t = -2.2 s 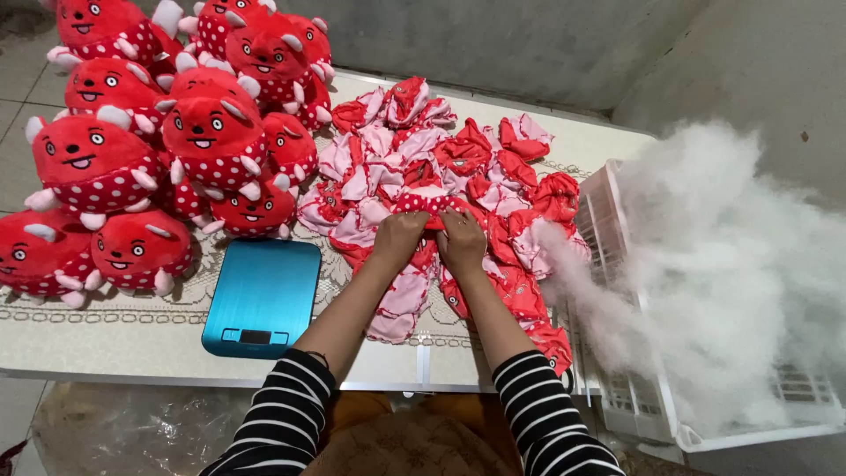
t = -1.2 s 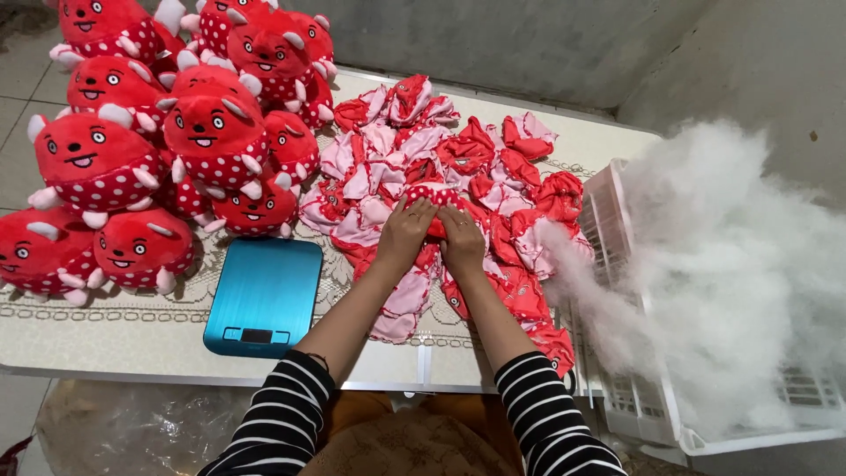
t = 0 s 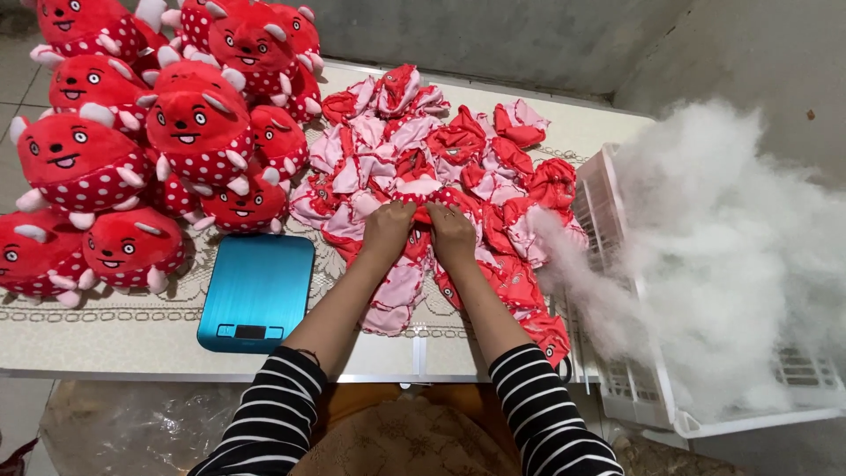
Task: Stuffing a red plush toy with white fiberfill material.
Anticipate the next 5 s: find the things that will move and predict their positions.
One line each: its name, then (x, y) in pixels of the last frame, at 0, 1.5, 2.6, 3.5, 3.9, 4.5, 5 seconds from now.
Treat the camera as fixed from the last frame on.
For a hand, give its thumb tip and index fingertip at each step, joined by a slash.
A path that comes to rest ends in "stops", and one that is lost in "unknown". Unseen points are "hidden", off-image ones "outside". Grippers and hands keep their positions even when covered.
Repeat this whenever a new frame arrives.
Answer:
left hand: (409, 218)/(408, 216) (534, 217)/(535, 209) (425, 227)/(427, 182) (420, 201)/(417, 172) (419, 237)/(426, 185) (415, 218)/(426, 195) (419, 230)/(432, 185)
right hand: (433, 216)/(426, 205) (543, 224)/(545, 225) (466, 203)/(466, 194) (423, 193)/(432, 178) (422, 192)/(424, 176) (442, 209)/(430, 180) (429, 208)/(436, 172)

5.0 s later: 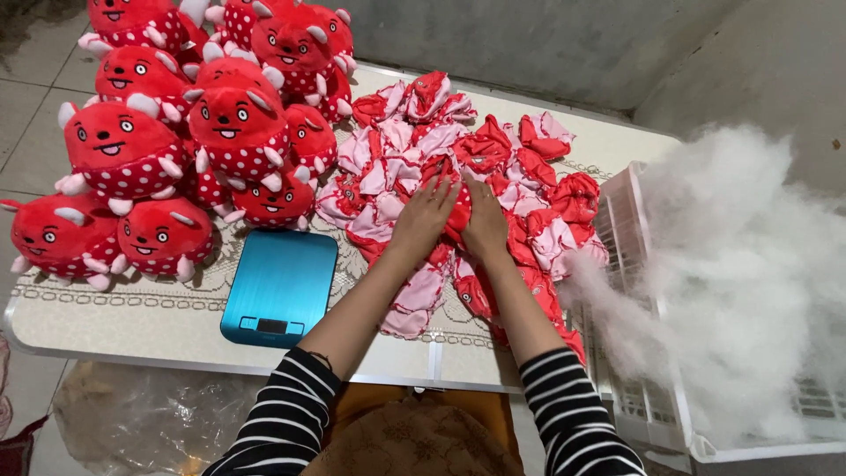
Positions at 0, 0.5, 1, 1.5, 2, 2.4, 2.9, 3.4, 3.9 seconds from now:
left hand: (441, 231)/(459, 187) (446, 222)/(456, 207) (443, 233)/(453, 197) (438, 226)/(446, 208) (443, 222)/(441, 219) (447, 228)/(455, 199) (440, 220)/(442, 215) (453, 206)/(459, 186) (440, 211)/(449, 203)
right hand: (456, 209)/(465, 174) (456, 206)/(461, 182) (468, 224)/(456, 192) (455, 201)/(455, 173) (442, 237)/(457, 208) (454, 232)/(459, 208) (452, 227)/(450, 207) (466, 218)/(462, 195) (468, 217)/(462, 204)

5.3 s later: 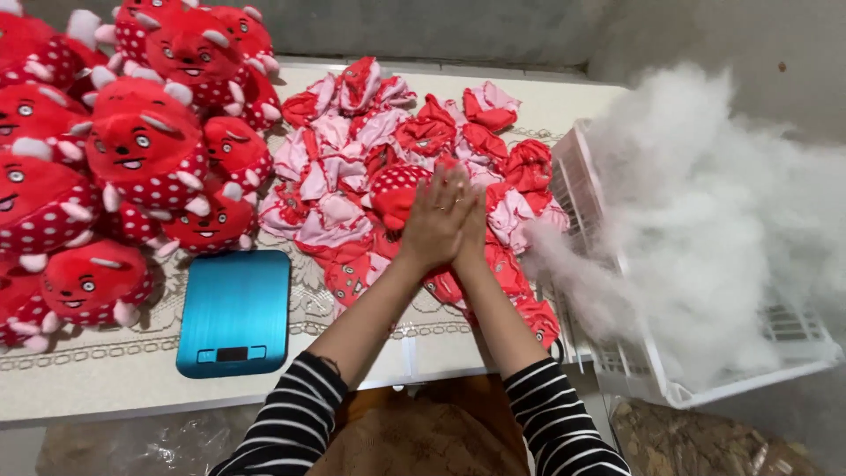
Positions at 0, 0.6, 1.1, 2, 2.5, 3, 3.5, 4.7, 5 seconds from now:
tuft of white fiberfill: hidden hidden hidden hidden (515, 211) (476, 177) hidden hidden hidden
left hand: (458, 217)/(480, 180) (530, 239)/(534, 214) (540, 240)/(546, 222) (520, 210)/(533, 196) (505, 205)/(502, 205) (477, 188)/(467, 184) (390, 177)/(380, 151) (394, 199)/(388, 163) (399, 202)/(395, 170)
right hand: (442, 205)/(443, 175) (540, 240)/(539, 228) (533, 215)/(527, 211) (524, 219)/(537, 197) (523, 210)/(530, 200) (470, 203)/(478, 173) (390, 197)/(394, 187) (405, 200)/(402, 182) (413, 192)/(410, 167)

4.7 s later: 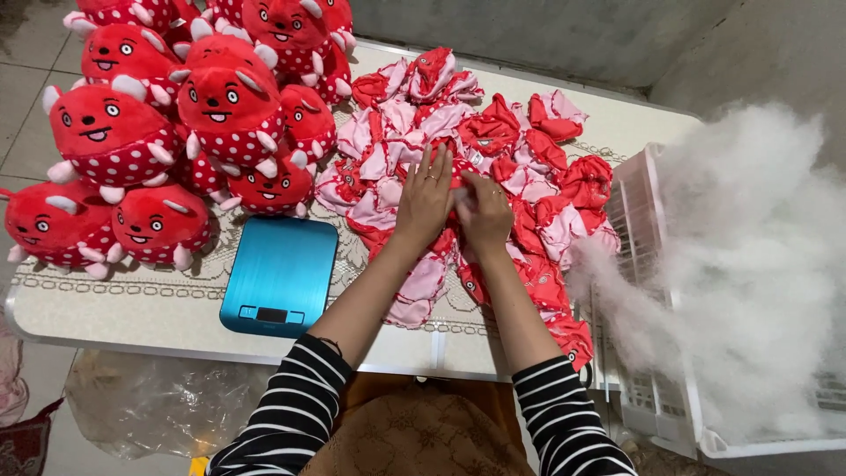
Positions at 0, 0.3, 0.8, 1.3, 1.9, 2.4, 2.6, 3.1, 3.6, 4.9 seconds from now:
left hand: (452, 190)/(453, 153) (456, 193)/(459, 161) (450, 187)/(450, 153) (467, 204)/(473, 179) (451, 194)/(459, 167) (450, 203)/(458, 177) (438, 191)/(445, 168) (442, 201)/(453, 182) (442, 199)/(449, 177) (440, 206)/(447, 183)
right hand: (461, 193)/(464, 175) (471, 187)/(474, 161) (455, 190)/(455, 185) (469, 173)/(478, 166) (460, 182)/(462, 158) (457, 181)/(454, 148) (461, 203)/(449, 168) (457, 179)/(458, 164) (455, 203)/(456, 156) (451, 183)/(445, 156)

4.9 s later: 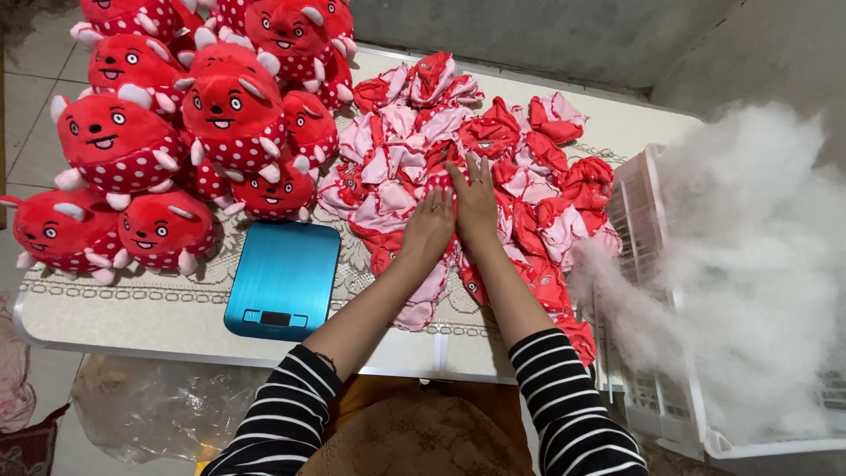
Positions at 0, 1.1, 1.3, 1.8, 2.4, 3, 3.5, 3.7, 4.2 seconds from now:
left hand: (444, 212)/(450, 189) (455, 199)/(464, 173) (462, 199)/(469, 175) (463, 205)/(465, 179) (451, 208)/(457, 184) (446, 206)/(455, 180) (442, 196)/(453, 168) (447, 198)/(457, 167) (449, 201)/(453, 178)
right hand: (454, 188)/(448, 161) (464, 202)/(463, 161) (471, 205)/(466, 178) (466, 189)/(473, 163) (465, 183)/(467, 171) (456, 179)/(455, 151) (444, 196)/(453, 167) (455, 199)/(459, 169) (451, 186)/(453, 169)

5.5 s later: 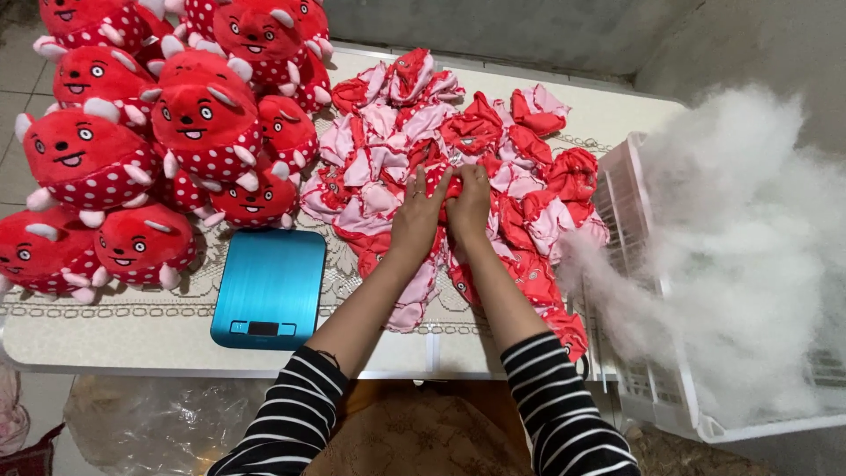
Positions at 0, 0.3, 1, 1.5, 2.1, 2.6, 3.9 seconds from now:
tuft of white fiberfill: hidden hidden hidden hidden hidden (595, 239) (576, 243)
left hand: (431, 204)/(449, 169) (436, 202)/(447, 167) (439, 211)/(445, 190) (476, 215)/(467, 175) (579, 264)/(600, 227) (567, 226)/(574, 218) (543, 203)/(541, 206)
right hand: (457, 194)/(453, 174) (451, 199)/(451, 168) (451, 194)/(453, 196) (477, 213)/(477, 192) (601, 259)/(600, 242) (592, 265)/(623, 225) (591, 244)/(592, 236)

